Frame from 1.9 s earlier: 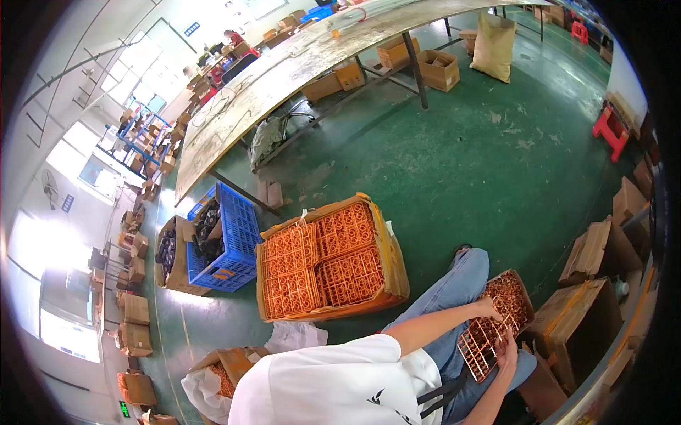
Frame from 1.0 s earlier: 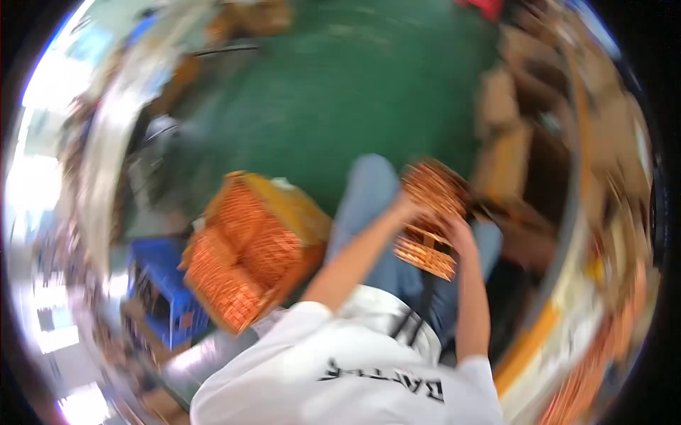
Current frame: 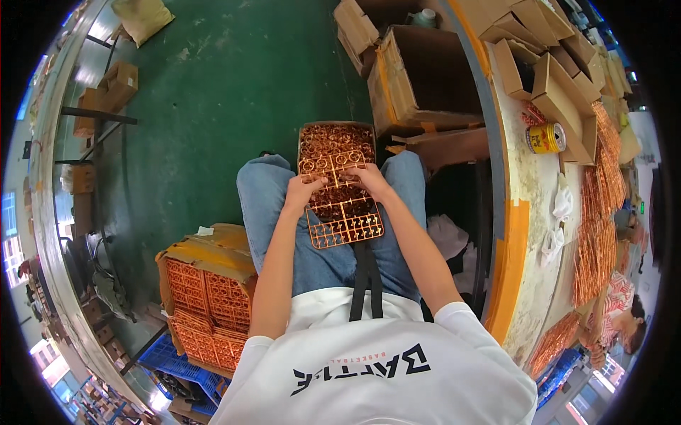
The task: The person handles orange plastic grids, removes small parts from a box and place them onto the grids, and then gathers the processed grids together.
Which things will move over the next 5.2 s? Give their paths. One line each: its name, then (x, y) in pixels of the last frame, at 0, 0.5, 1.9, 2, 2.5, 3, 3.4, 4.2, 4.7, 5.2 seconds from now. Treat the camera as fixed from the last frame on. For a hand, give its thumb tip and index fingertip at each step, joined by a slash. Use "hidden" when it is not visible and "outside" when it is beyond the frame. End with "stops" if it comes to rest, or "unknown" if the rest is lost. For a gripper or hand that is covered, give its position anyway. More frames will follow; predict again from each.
single orange plastic grid: (339, 200) (338, 189) (335, 181) (336, 179) (337, 181) (393, 135) (529, 359) (504, 354) hidden hidden
left hand: (325, 182)/(323, 182) (321, 170)/(322, 164) (325, 148)/(317, 151) (322, 152)/(322, 151) (316, 144)/(314, 148) (304, 144)/(314, 145) (341, 167)/(339, 171) (446, 159)/(441, 159) (442, 201)/(443, 192) (346, 343)/(346, 340)
right hand: (350, 170)/(345, 170) (354, 153)/(347, 154) (344, 151)/(348, 152) (345, 151)/(349, 150) (349, 150)/(352, 142) (419, 126)/(408, 131) (546, 373)/(542, 371) (474, 376)/(483, 380) (517, 363)/(528, 364) (530, 213)/(527, 201)

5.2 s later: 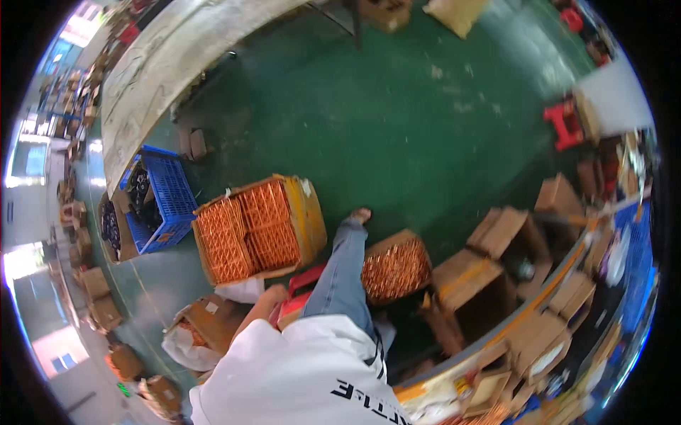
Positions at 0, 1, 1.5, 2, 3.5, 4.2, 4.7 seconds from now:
left hand: (298, 294)/(298, 292) (283, 204)/(284, 208) (317, 85)/(317, 89) (357, 51)/(354, 53) (112, 126)/(116, 124) (97, 217)/(101, 217) (103, 271)/(104, 266)
right hand: (435, 362)/(442, 358) (443, 187)/(438, 189) (418, 120)/(411, 121) (243, 177)/(238, 179) (201, 193)/(204, 200) (135, 272)/(142, 276) (158, 306)/(163, 307)

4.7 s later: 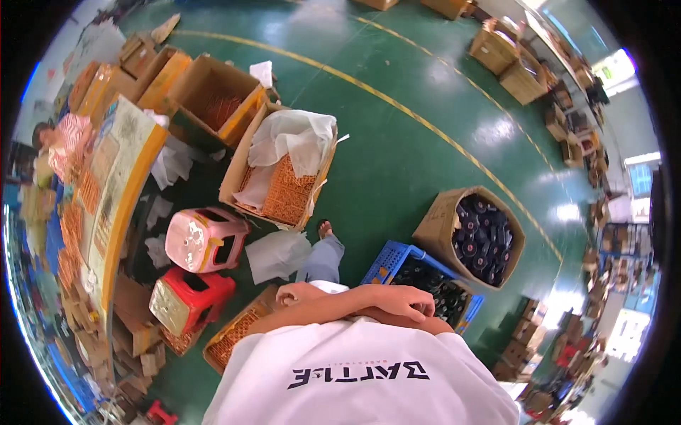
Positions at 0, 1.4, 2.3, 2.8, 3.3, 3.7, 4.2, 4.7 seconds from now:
stack of orange plastic grids: hidden (292, 208) (295, 208) (275, 198) (253, 230) (270, 237) hidden hidden
stack of orange plastic grids: hidden (304, 182) (310, 179) (290, 172) (258, 170) (227, 155) (245, 203) hidden
left hand: (425, 323)/(432, 317) (287, 207)/(272, 202) (294, 210)/(289, 206) (271, 206)/(267, 200) (249, 249)/(243, 258) (270, 254)/(266, 261) unknown
right hand: (288, 305)/(283, 301) (289, 180)/(279, 178) (302, 174)/(297, 174) (288, 158)/(276, 161) (264, 156)/(257, 152) (241, 129)/(241, 130) (242, 192)/(238, 193) (240, 182)/(235, 177)

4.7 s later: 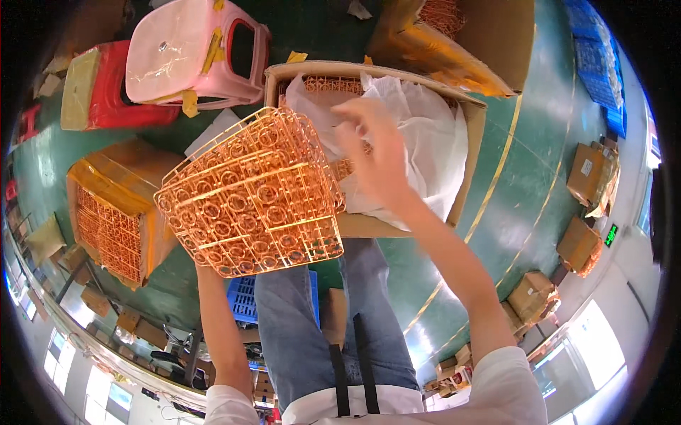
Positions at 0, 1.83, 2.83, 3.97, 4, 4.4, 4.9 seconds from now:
stack of orange plastic grids: hidden (389, 111) (359, 172) (451, 129) (453, 127) (494, 90) hidden
white foam wrapping sheet: (417, 143) (386, 158) (389, 207) (400, 195) (399, 191) (438, 176) (516, 234)
right hand: (336, 136)/(345, 113) (417, 148)/(417, 128) (373, 180)/(366, 158) (452, 125)/(452, 125) (456, 124)/(455, 124) (554, 129)/(545, 96) unknown

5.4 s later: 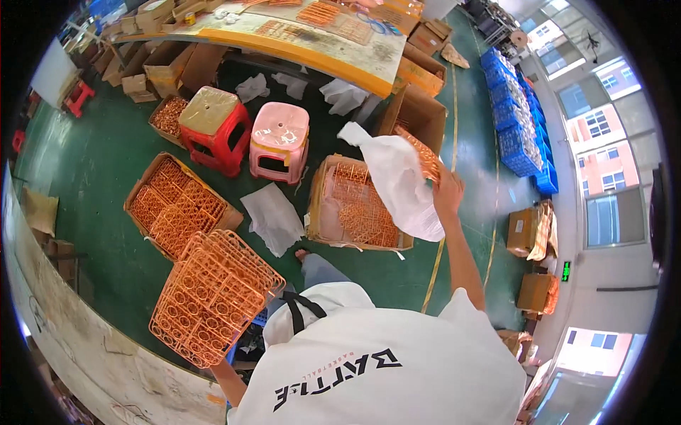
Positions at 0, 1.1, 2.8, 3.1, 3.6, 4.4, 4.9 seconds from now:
stack of orange plastic grids: (213, 297) (231, 248) (231, 282) (234, 271) (233, 279) (159, 284) (81, 270)
stack of orange plastic grids: (419, 154) (416, 131) hidden hidden hidden hidden hidden
white foam wrapping sheet: (399, 181) (341, 185) stops
left hand: (187, 312)/(190, 290) (201, 270)/(212, 272) (233, 308)/(240, 297) (238, 300)/(244, 289) (237, 310)/(243, 299) (158, 307)/(160, 296) (87, 299)/(91, 289)
right hand: (437, 182)/(440, 162) (427, 144)/(420, 131) (228, 273)/(217, 250) (229, 258)/(216, 239) (224, 262)/(214, 244) (158, 253)/(148, 230) (76, 243)/(73, 230)

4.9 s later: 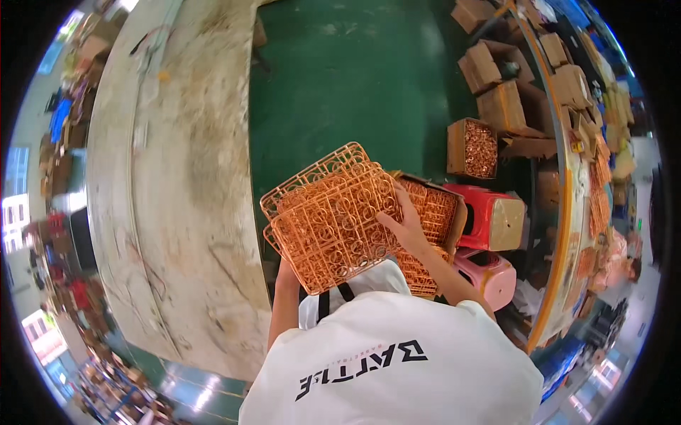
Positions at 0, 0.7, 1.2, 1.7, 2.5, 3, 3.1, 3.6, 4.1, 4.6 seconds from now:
stack of orange plastic grids: (335, 220) (435, 65) (490, 72) (484, 102) (528, 158) (543, 182) (547, 178) (548, 186) stops
left hand: (294, 238)/(307, 229) (402, 58)/(408, 69) (476, 53)/(476, 67) (474, 84)/(475, 96) (531, 149)/(529, 162) (544, 164)/(540, 175) (546, 160)/(544, 172) (544, 161)/(544, 164) (538, 162)/(546, 161) (537, 166)/(544, 163)
right hand: (380, 216)/(388, 187) (463, 91)/(476, 94) (508, 94)/(526, 118) (489, 119)/(504, 140) (525, 158)/(541, 169) (525, 170)/(542, 173) (528, 172)/(544, 175) (533, 186)/(548, 186) (545, 235)/(556, 236) (545, 241)/(550, 243)

